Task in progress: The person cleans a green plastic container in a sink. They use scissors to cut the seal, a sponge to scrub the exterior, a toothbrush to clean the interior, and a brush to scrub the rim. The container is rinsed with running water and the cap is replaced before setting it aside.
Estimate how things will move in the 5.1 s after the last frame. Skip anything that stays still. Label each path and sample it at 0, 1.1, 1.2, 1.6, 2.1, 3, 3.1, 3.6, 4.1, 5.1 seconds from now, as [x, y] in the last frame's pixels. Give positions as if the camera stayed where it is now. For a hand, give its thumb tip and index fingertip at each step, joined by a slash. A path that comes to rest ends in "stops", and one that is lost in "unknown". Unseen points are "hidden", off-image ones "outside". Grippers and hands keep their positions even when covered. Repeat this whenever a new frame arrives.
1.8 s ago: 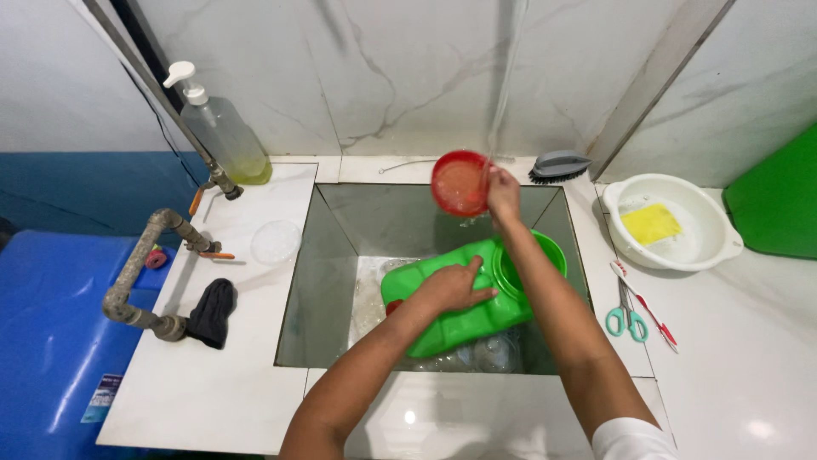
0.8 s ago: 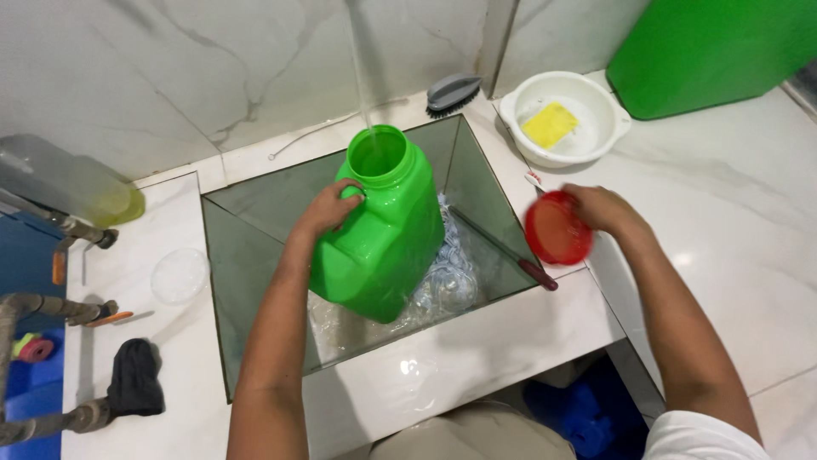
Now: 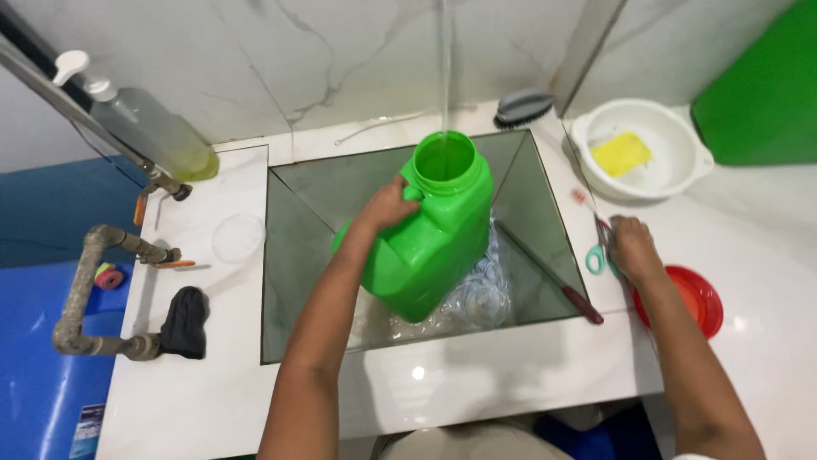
green plastic container with small red cap: [424, 233] [425, 233] [432, 236] [427, 237] [447, 243] [432, 240] [434, 238] [446, 237] [428, 240] [375, 201]
red and white toothbrush: [597, 217] [464, 203] [449, 194] [479, 174] [451, 163] [620, 237] stops
left hand: [418, 203]/[407, 178] [422, 201]/[413, 200] [424, 204]/[418, 200] [423, 209]/[414, 205] [456, 227]/[451, 223] [422, 177]/[418, 180] [423, 172]/[419, 177] [445, 177]/[432, 202] [357, 248]/[365, 251] [252, 267]/[274, 259]
right hand: [611, 232]/[608, 219] [496, 240]/[471, 207] [488, 231]/[467, 196] [492, 203]/[483, 181] [474, 174]/[481, 171] [442, 133]/[435, 147] [432, 133]/[423, 142] [448, 195]/[448, 154] [430, 203]/[425, 165] [431, 74]/[450, 57]

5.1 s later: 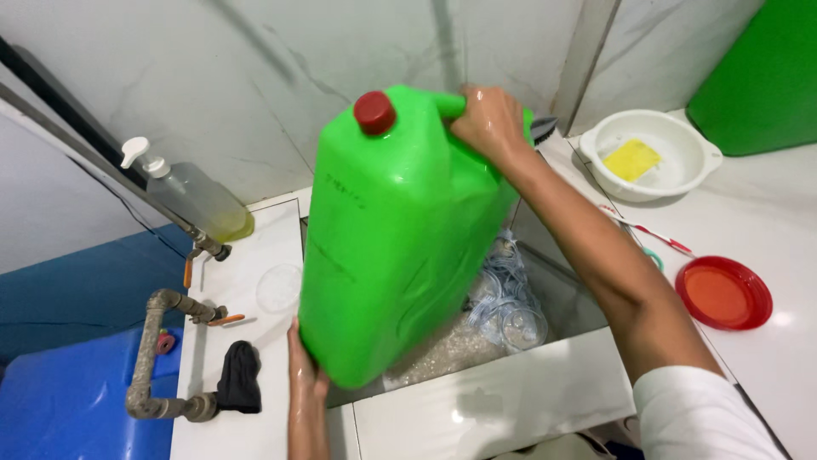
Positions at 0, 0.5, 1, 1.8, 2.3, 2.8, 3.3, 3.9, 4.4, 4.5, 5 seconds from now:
green plastic container with small red cap: [402, 236] [393, 244] [374, 242] [381, 227] [442, 183] [524, 187] [524, 179] [506, 188] [514, 187] [511, 186] [451, 181]
orange valve lever: [229, 319] [229, 319] [229, 319] [229, 319] [229, 319] [233, 318] [195, 315] [188, 314] [192, 312] [194, 311] [225, 321]
left hand: [291, 316]/[308, 308] [271, 328]/[291, 320] [247, 340]/[267, 328] [263, 317]/[279, 310] [348, 154]/[312, 113] [197, 293]/[213, 298] [169, 287]/[177, 283] [185, 297]/[155, 299] [188, 294]/[156, 293] [193, 297]/[162, 293] [233, 267]/[215, 267]
right hand: [442, 114]/[456, 97] [440, 126]/[458, 120] [430, 124]/[445, 115] [423, 111]/[444, 104] [480, 190]/[470, 191] [474, 231]/[465, 231] [480, 237]/[473, 236] [476, 241]/[470, 239] [471, 243]/[465, 239] [469, 242]/[464, 238] [451, 231]/[447, 225]

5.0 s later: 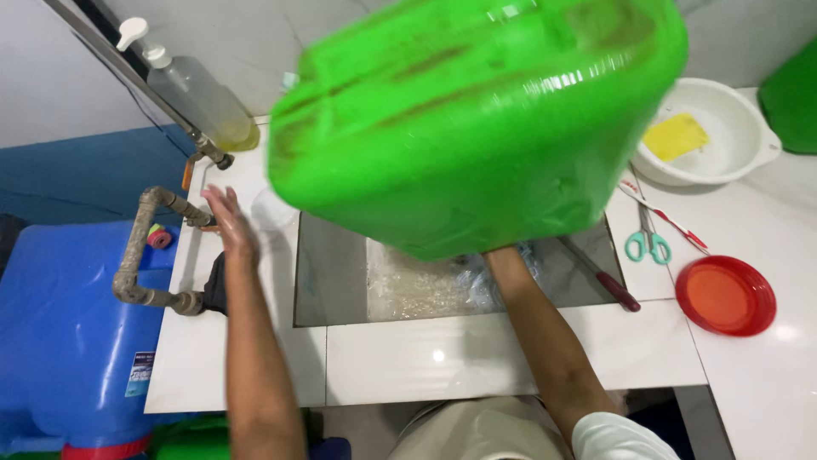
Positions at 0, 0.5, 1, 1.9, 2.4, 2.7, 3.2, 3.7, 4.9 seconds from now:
green plastic container with small red cap: [472, 128] [470, 105] [467, 215] [321, 238] [358, 215] [371, 204] [366, 204] [389, 225] [464, 225]
red and white toothbrush: [664, 216] [664, 216] [664, 216] [664, 216] [664, 216] [664, 216] [664, 216] [664, 216] [634, 203]
gray scrub brush: [574, 84] [574, 84] [574, 84] [521, 98] [511, 108] [504, 114] [494, 124] [554, 88] [567, 75]
left hand: [235, 178]/[220, 175] [320, 164]/[335, 156] [463, 191]/[460, 161] [209, 295]/[196, 280] [244, 260]/[238, 239] [246, 249]/[242, 228] [252, 247]/[246, 227] [300, 258]/[289, 234] [449, 206]/[455, 193]
right hand: [461, 181]/[459, 174] [491, 167]/[488, 158] [512, 184]/[510, 149] [500, 113]/[510, 87] [488, 129]/[465, 143] [472, 146]/[453, 160] [497, 126]/[475, 138] [526, 103]/[538, 86] [627, 214]/[651, 216]

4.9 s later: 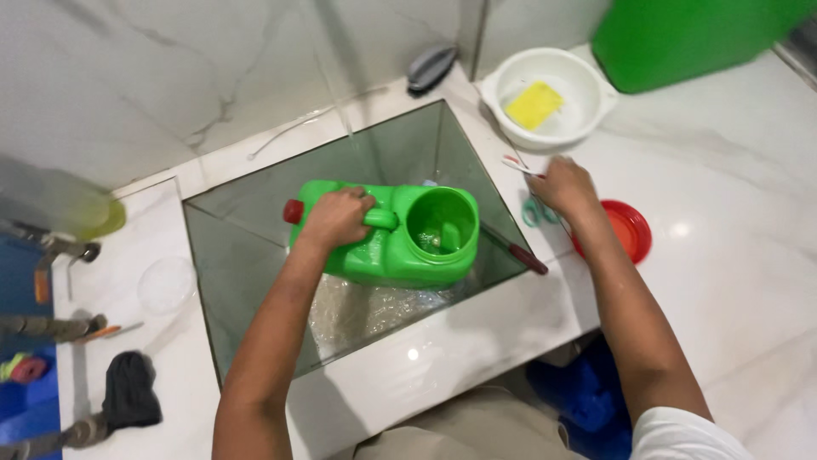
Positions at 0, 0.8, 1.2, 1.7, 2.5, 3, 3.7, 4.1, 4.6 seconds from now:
green plastic container with small red cap: [386, 236] [358, 278] [349, 275] [381, 242] [368, 258] [400, 251] outside outside outside
large red screw cap: [620, 233] [386, 139] [371, 142] [447, 175] [428, 241] [456, 172] outside outside outside
red and white toothbrush: [529, 171] [556, 175] stops
green plastic container with small blue cap: [689, 38] [689, 38] [689, 38] [689, 38] [689, 38] [689, 38] [689, 38] outside outside
left hand: [365, 223]/[367, 208] [355, 266]/[350, 253] [352, 263]/[342, 256] [390, 217]/[385, 211] [382, 228]/[381, 219] [368, 205]/[361, 195] outside outside outside
right hand: [528, 181]/[548, 176] [404, 171]/[384, 164] [388, 154]/[372, 136] [471, 128]/[475, 132] [453, 260]/[415, 219] [504, 148]/[496, 136] [712, 204]/[731, 188] [786, 103]/[783, 105] outside

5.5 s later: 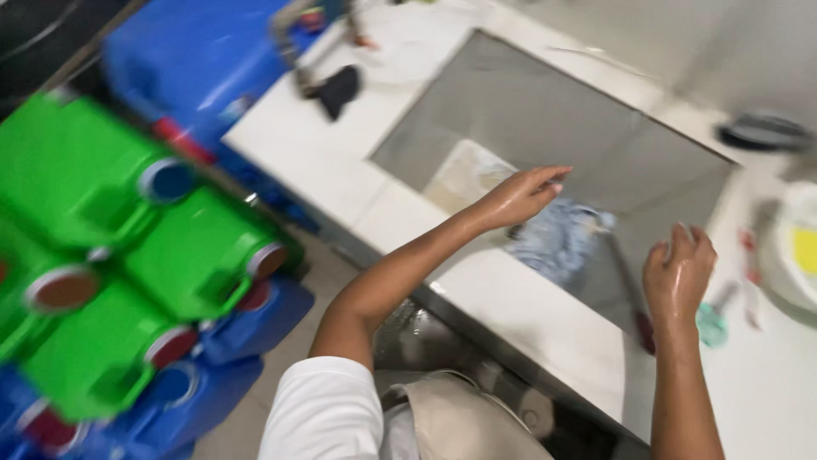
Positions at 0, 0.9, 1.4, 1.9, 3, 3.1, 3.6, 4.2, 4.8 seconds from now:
teal-handled scissors: [714, 318] hidden hidden hidden [620, 289] [631, 282] [636, 254] [630, 232] [625, 224]
green plastic container with sealed red cap: hidden outside outside [8, 117] [542, 236] [545, 237] [542, 235] [550, 245] [544, 242]
left hand: [560, 189]/[569, 168] [17, 297]/outside [34, 280]/[4, 282] outside [544, 234]/[549, 230] [546, 239]/[552, 235] [561, 243]/[562, 241] [556, 246]/[561, 244] [549, 247]/[553, 244]
right hand: [663, 248]/[677, 234] [252, 226]/[242, 222] [262, 215]/[251, 211] [392, 122]/[386, 113] [617, 289]/[595, 308] [642, 282]/[600, 301] [663, 255]/[630, 264] [636, 260]/[644, 242] [631, 252]/[637, 237]

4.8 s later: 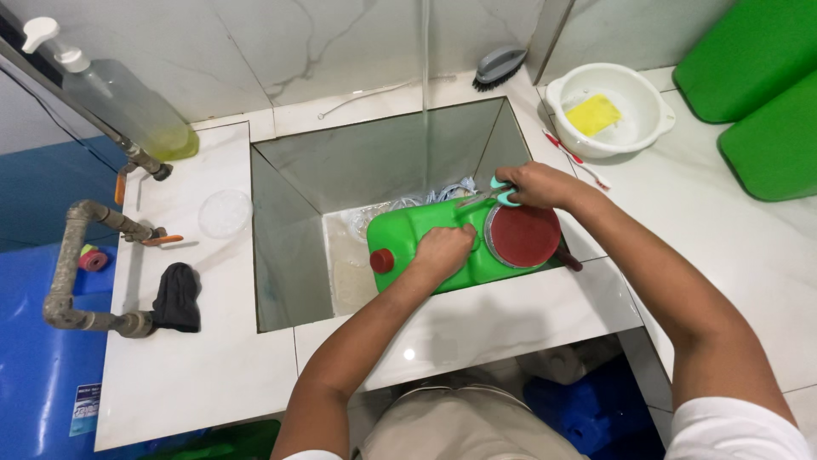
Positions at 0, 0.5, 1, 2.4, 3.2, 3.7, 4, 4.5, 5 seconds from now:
teal-handled scissors: [494, 193] [497, 195] [519, 173] [554, 210] [506, 189] [494, 192] [489, 191] [481, 204] [472, 207]
right hand: [510, 199]/[504, 186] [508, 200]/[506, 187] [515, 179]/[517, 169] [546, 220]/[585, 230] [503, 166]/[504, 198] [508, 201]/[503, 188] [500, 196]/[498, 187] [500, 210]/[492, 198] [494, 204]/[483, 199]

